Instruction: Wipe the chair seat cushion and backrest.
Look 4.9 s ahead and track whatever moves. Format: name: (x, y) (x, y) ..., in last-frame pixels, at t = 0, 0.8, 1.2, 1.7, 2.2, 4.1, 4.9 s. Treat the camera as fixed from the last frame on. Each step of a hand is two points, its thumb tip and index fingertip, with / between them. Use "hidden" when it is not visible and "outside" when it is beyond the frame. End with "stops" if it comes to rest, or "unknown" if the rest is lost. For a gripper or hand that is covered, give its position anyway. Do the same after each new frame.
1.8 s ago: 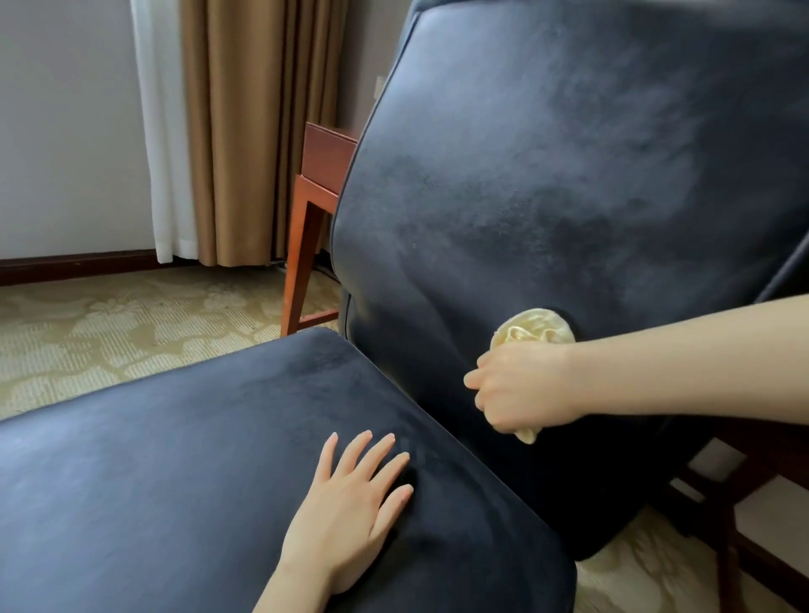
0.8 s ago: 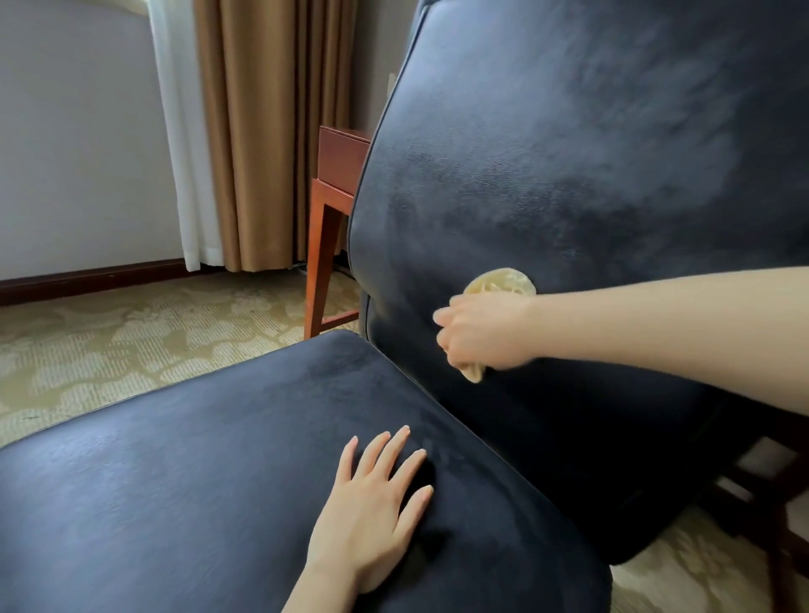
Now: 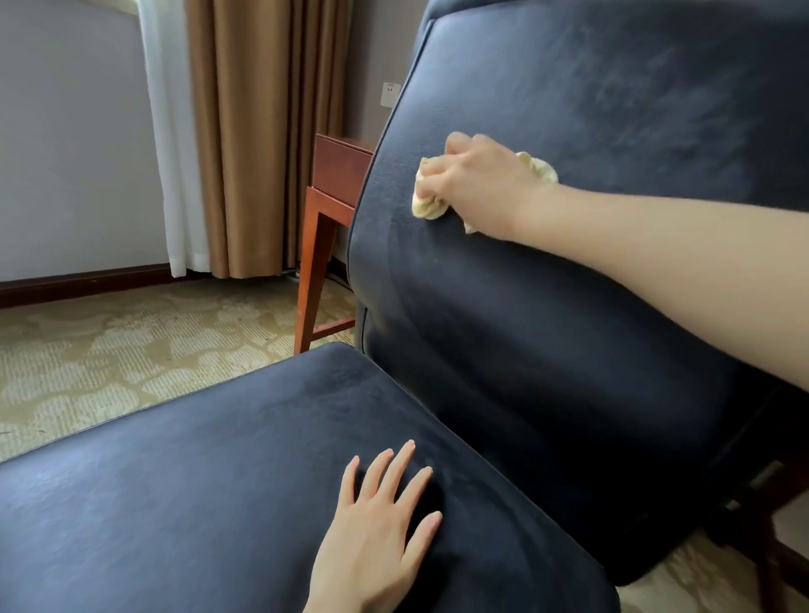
yellow cleaning cloth: (455, 190) (521, 333) (414, 275) (416, 269) (553, 342) (729, 399) outside
left hand: (436, 512)/(435, 450) (435, 507)/(429, 451) (435, 525)/(419, 503) (432, 505)/(421, 455) (383, 445)/(373, 406) (343, 423)/(344, 388) (606, 366)/(586, 292)
right hand: (469, 201)/(435, 201) (497, 375)/(496, 389) (391, 294)/(386, 297) (377, 292)/(371, 288) (502, 389)/(510, 405) (625, 462)/(630, 488) (722, 336)/(656, 312)

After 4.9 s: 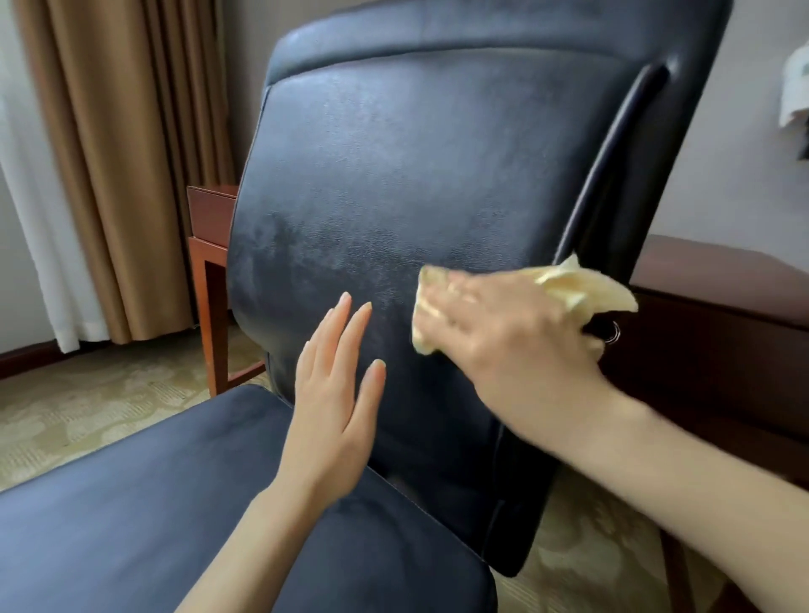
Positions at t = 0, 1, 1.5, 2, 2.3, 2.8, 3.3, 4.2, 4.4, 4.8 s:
yellow cleaning cloth: (544, 293) (529, 235) (549, 345) (603, 429) (646, 460) (668, 351) (584, 332) (661, 286) (625, 295) (575, 223)
left hand: (375, 360)/(367, 302) (541, 418)/(439, 320) (505, 430)/(417, 338) (515, 428)/(423, 344) (530, 397)/(488, 305) (561, 278)/(554, 255) (541, 298)/(530, 210) (545, 299)/(524, 224) (544, 318)/(513, 236) (521, 379)/(475, 287)
right hand: (450, 319)/(422, 308) (557, 255)/(533, 247) (518, 451)/(498, 446) (591, 491)/(566, 479) (649, 468)/(638, 442) (703, 317)/(702, 267) (573, 305)/(576, 292) (679, 168)/(681, 191) (656, 188)/(654, 208) (567, 222)/(574, 191)

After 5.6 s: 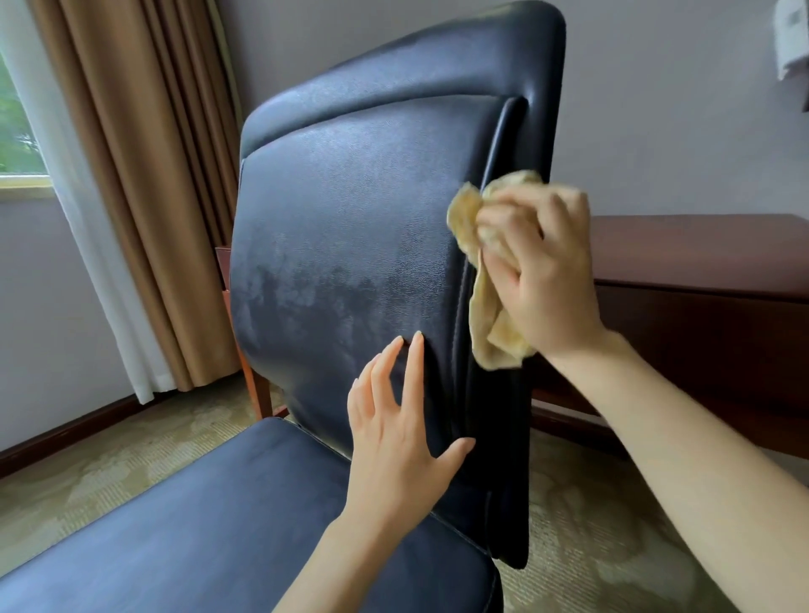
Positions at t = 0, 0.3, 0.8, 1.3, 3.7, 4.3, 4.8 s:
yellow cleaning cloth: (487, 272) (470, 300) (525, 447) (528, 429) hidden hidden hidden
left hand: (470, 440)/(415, 337) (470, 438)/(420, 335) (494, 321)/(469, 253) (533, 289)/(509, 186) unknown
right hand: (496, 221)/(489, 216) (470, 292)/(471, 280) (546, 371)/(551, 334) (537, 357)/(515, 333) unknown

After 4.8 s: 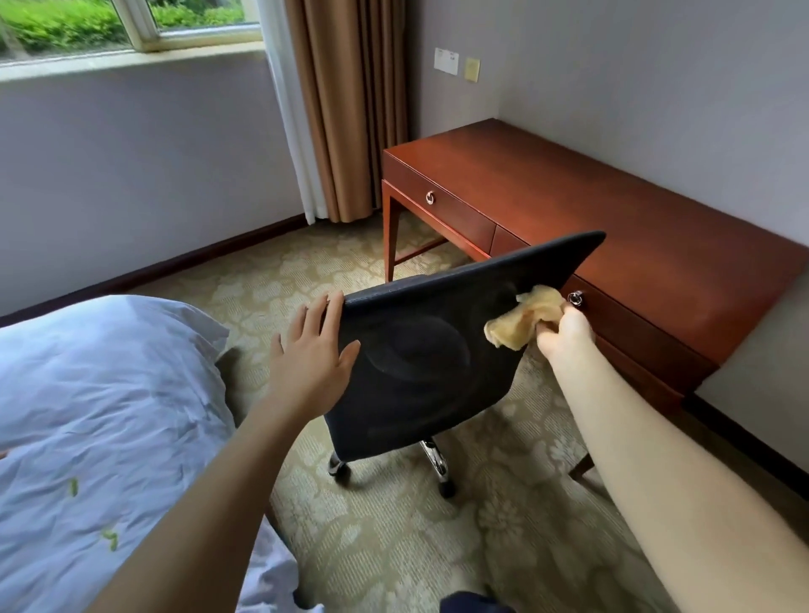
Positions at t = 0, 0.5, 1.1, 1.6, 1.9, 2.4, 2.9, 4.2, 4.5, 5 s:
yellow cleaning cloth: (525, 319) (442, 321) (514, 306) (533, 305) (507, 309) (367, 341) (510, 294) (500, 252) (410, 280) (496, 264)
left hand: (355, 333)/(334, 286) (329, 361)/(329, 292) (322, 366)/(321, 298) (318, 374)/(319, 296) (319, 369)/(325, 293) (307, 363)/(327, 294) (330, 361)/(340, 293) (332, 365)/(334, 294) (328, 365)/(332, 295) (326, 365)/(327, 294)
right hand: (553, 303)/(549, 302) (414, 318)/(424, 313) (572, 282)/(571, 286) (565, 276)/(547, 277) (530, 284)/(527, 284) (385, 313)/(391, 307) (535, 259)/(539, 261) (470, 270)/(479, 265) (378, 311)/(382, 301) (488, 287)/(485, 269)

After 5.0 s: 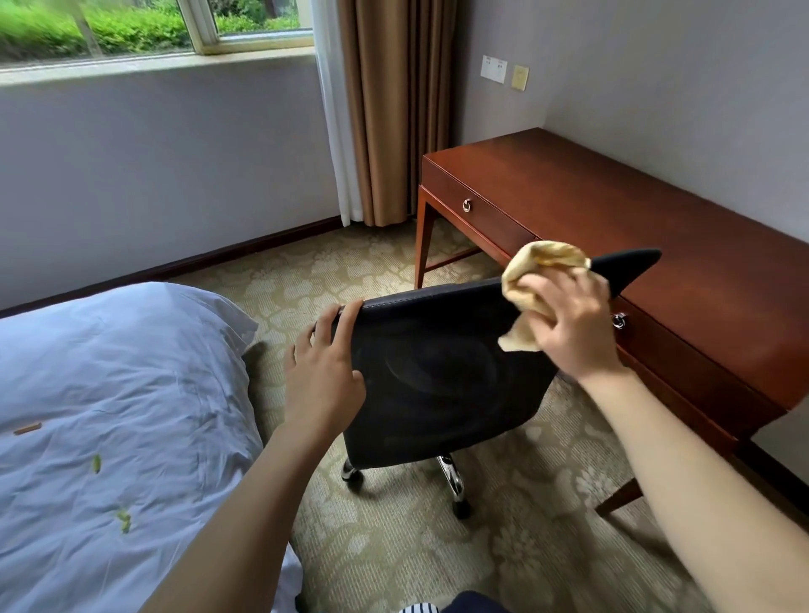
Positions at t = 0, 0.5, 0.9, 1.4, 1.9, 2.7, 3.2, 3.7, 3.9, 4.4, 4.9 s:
yellow cleaning cloth: (537, 276) (555, 264) (506, 283) (521, 281) (576, 269) (533, 315) (575, 252) (478, 292) (419, 279) (374, 341) (495, 377)
black leather swivel chair: (455, 364) (453, 362) (437, 366) (445, 366) (465, 367) (485, 373) (473, 363) (441, 366) (434, 375) (407, 370) (398, 353)
left hand: (345, 370)/(352, 295) (340, 369)/(343, 297) (315, 354)/(313, 288) (327, 360)/(325, 292) (390, 371)/(389, 300) (426, 327)/(417, 318) (386, 322)/(384, 312) (324, 311)/(325, 275) (331, 276)/(340, 264) (293, 260)/(302, 249) (278, 260)/(292, 244)
right hand: (526, 301)/(524, 281) (546, 267)/(550, 262) (483, 298)/(491, 288) (505, 299)/(515, 283) (553, 283)/(565, 270) (571, 283)/(568, 278) (570, 256)/(564, 240) (485, 311)/(455, 297) (433, 310)/(396, 304) (388, 365)/(362, 344) (513, 374)/(509, 361)

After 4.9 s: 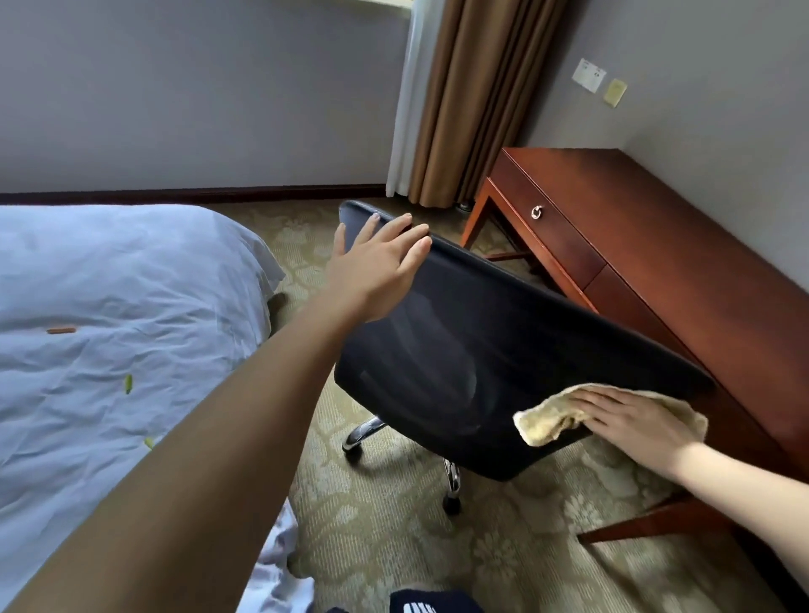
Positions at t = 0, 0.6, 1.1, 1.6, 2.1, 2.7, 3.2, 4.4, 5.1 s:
yellow cleaning cloth: (584, 409) (438, 288) (442, 347) (389, 246) (395, 337) (404, 275) (354, 248) (447, 304) (499, 403)
black leather swivel chair: (480, 356) (497, 357) (492, 284) stops
left hand: (420, 237)/(427, 222) (411, 245)/(413, 213) (385, 324)/(369, 292) (347, 296)/(336, 269) (351, 306)/(348, 285) (342, 307)/(343, 281) (344, 322)/(345, 290) (415, 358)/(411, 344) (417, 359)/(412, 336)
right hand: (610, 413)/(601, 397) (410, 316)/(395, 292) (433, 368)/(426, 341) (368, 266)/(361, 232) (395, 363)/(393, 351) (392, 297)/(385, 266) (349, 271)/(339, 243) (430, 325)/(423, 296) (494, 418)/(484, 394)

